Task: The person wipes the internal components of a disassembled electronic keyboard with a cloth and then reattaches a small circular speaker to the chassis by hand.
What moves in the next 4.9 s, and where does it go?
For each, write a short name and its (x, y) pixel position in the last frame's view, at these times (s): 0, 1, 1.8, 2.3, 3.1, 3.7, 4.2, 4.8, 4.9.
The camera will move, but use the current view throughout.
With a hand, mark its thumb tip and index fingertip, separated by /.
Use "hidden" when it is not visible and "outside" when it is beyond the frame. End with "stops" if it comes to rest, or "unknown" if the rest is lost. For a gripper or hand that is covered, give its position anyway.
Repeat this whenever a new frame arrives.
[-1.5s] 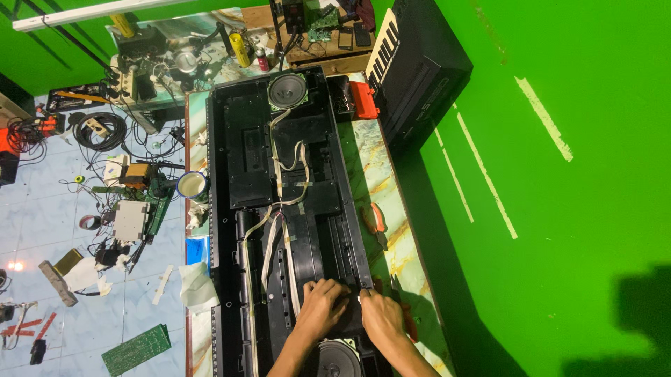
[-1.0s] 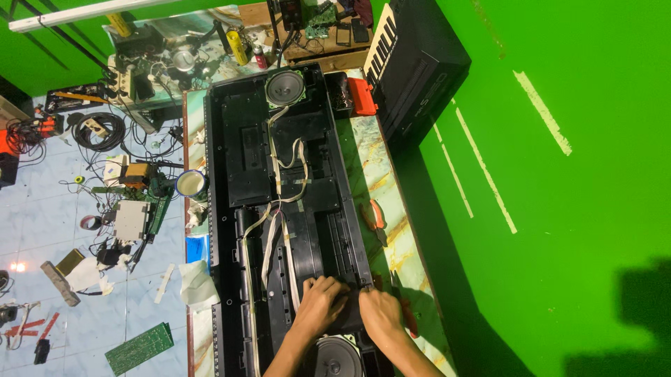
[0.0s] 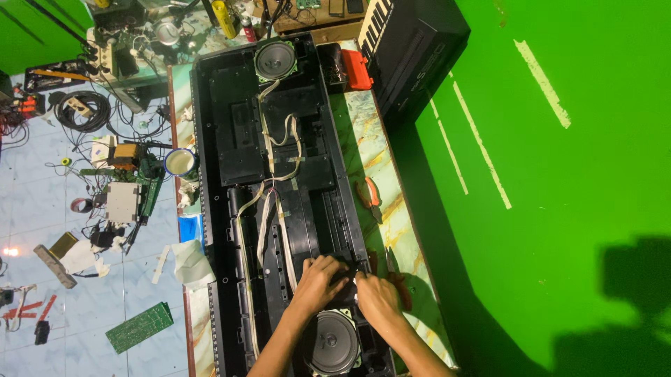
small crumpled white tissue: (355, 281) hidden hidden hidden (342, 293) (301, 315) outside outside outside
left hand: (346, 282)/(345, 269) (341, 273)/(343, 258) (343, 272)/(341, 264) (341, 273)/(338, 261) (320, 302)/(322, 292) (281, 333)/(274, 315) outside outside outside
right hand: (366, 291)/(362, 280) (354, 271)/(350, 265) (353, 270)/(351, 262) (348, 268)/(348, 264) (342, 290)/(343, 283) (301, 315)/(300, 302) outside/(225, 375) outside outside

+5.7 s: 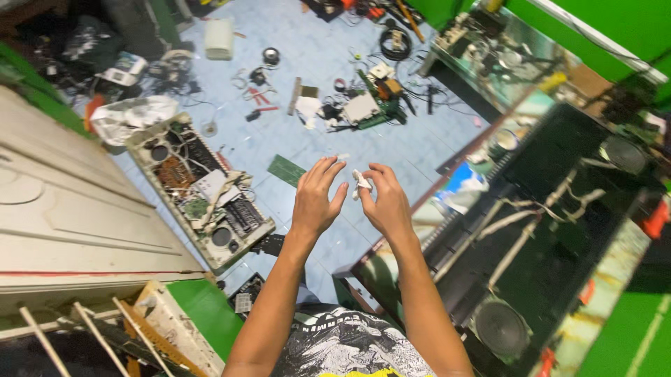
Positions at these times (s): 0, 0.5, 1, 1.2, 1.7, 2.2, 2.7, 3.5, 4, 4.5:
small crumpled white tissue: (362, 183) (287, 83) (249, 38) (258, 25) (315, 6) (398, 40) (455, 56) (510, 55) (500, 74) hidden
left hand: (346, 186)/(343, 163) (275, 100)/(270, 80) (242, 59)/(237, 39) (249, 47)/(244, 25) (302, 24)/(302, 3) (382, 47)/(391, 31) (442, 56)/(454, 47) (500, 54)/(510, 50) (490, 74)/(498, 74) (485, 81)/(492, 83)
right hand: (362, 185)/(363, 175) (298, 97)/(300, 89) (264, 56)/(267, 48) (271, 44)/(274, 35) (324, 28)/(330, 21) (399, 60)/(407, 56) (451, 71)/(461, 69) (502, 64)/(507, 66) (489, 81)/(496, 81) (491, 80)/(490, 81)

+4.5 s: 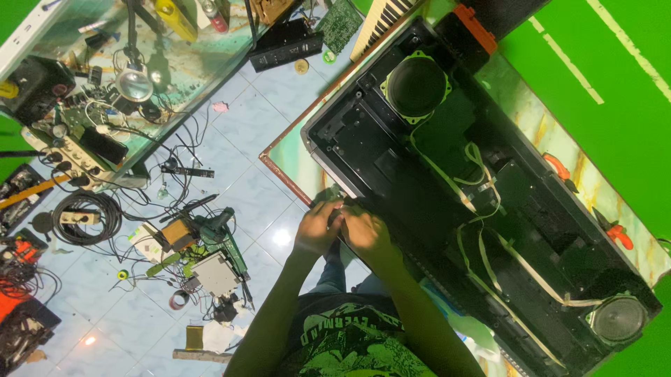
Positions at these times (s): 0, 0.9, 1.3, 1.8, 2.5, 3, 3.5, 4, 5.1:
large white tissue sheet: (474, 335) (474, 335) (474, 335) hidden hidden (461, 346) (451, 333) (460, 340) (476, 329)
left hand: (339, 219)/(339, 203) (337, 232)/(332, 209) (392, 272)/(391, 244) (532, 351)/(556, 331) outside outside/(490, 360) (465, 370)/(486, 347) (457, 359)/(462, 344) outside/(497, 357)
right hand: (346, 218)/(349, 221) (341, 235)/(342, 209) (398, 267)/(409, 239) (529, 342)/(558, 327) outside outside outside/(488, 368) outside outside

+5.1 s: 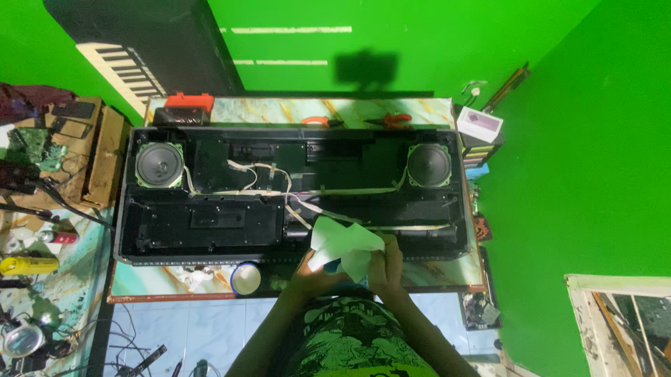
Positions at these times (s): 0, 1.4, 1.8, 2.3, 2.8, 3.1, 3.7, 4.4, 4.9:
large white tissue sheet: (344, 245) (341, 246) (343, 243) (328, 244) (362, 250) (401, 265) (437, 245) (453, 217) (486, 199)
left hand: (347, 278)/(343, 248) (333, 247)/(328, 245) (325, 238)/(324, 237) (324, 244)/(326, 240) (357, 258)/(356, 249) (390, 264)/(392, 245) (418, 251)/(419, 248) (429, 219)/(429, 204) (460, 202)/(456, 187)
right hand: (378, 245)/(372, 238) (347, 245)/(346, 237) (350, 240)/(349, 239) (337, 248)/(336, 245) (360, 257)/(363, 243) (392, 264)/(386, 251) (431, 261)/(432, 243) (443, 227)/(443, 214) (469, 206)/(466, 195)

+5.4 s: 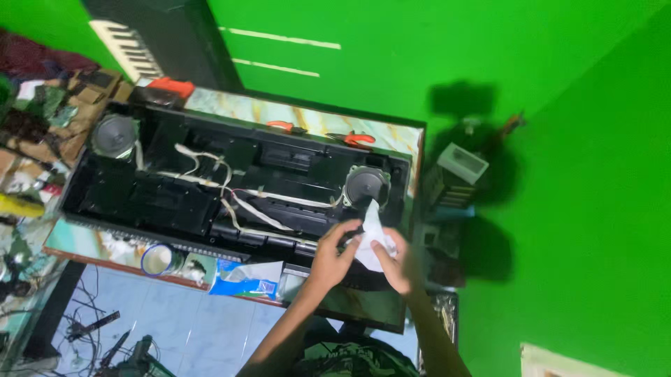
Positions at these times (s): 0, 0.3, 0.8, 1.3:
large white tissue sheet: (373, 238) (346, 230) (351, 239) (344, 245)
left hand: (358, 238)/(357, 222) (337, 223)/(337, 211) (332, 234)/(334, 223) (331, 252)/(335, 242)
right hand: (374, 243)/(376, 231) (346, 233)/(354, 224) (352, 246)/(361, 235) (351, 259)/(351, 251)

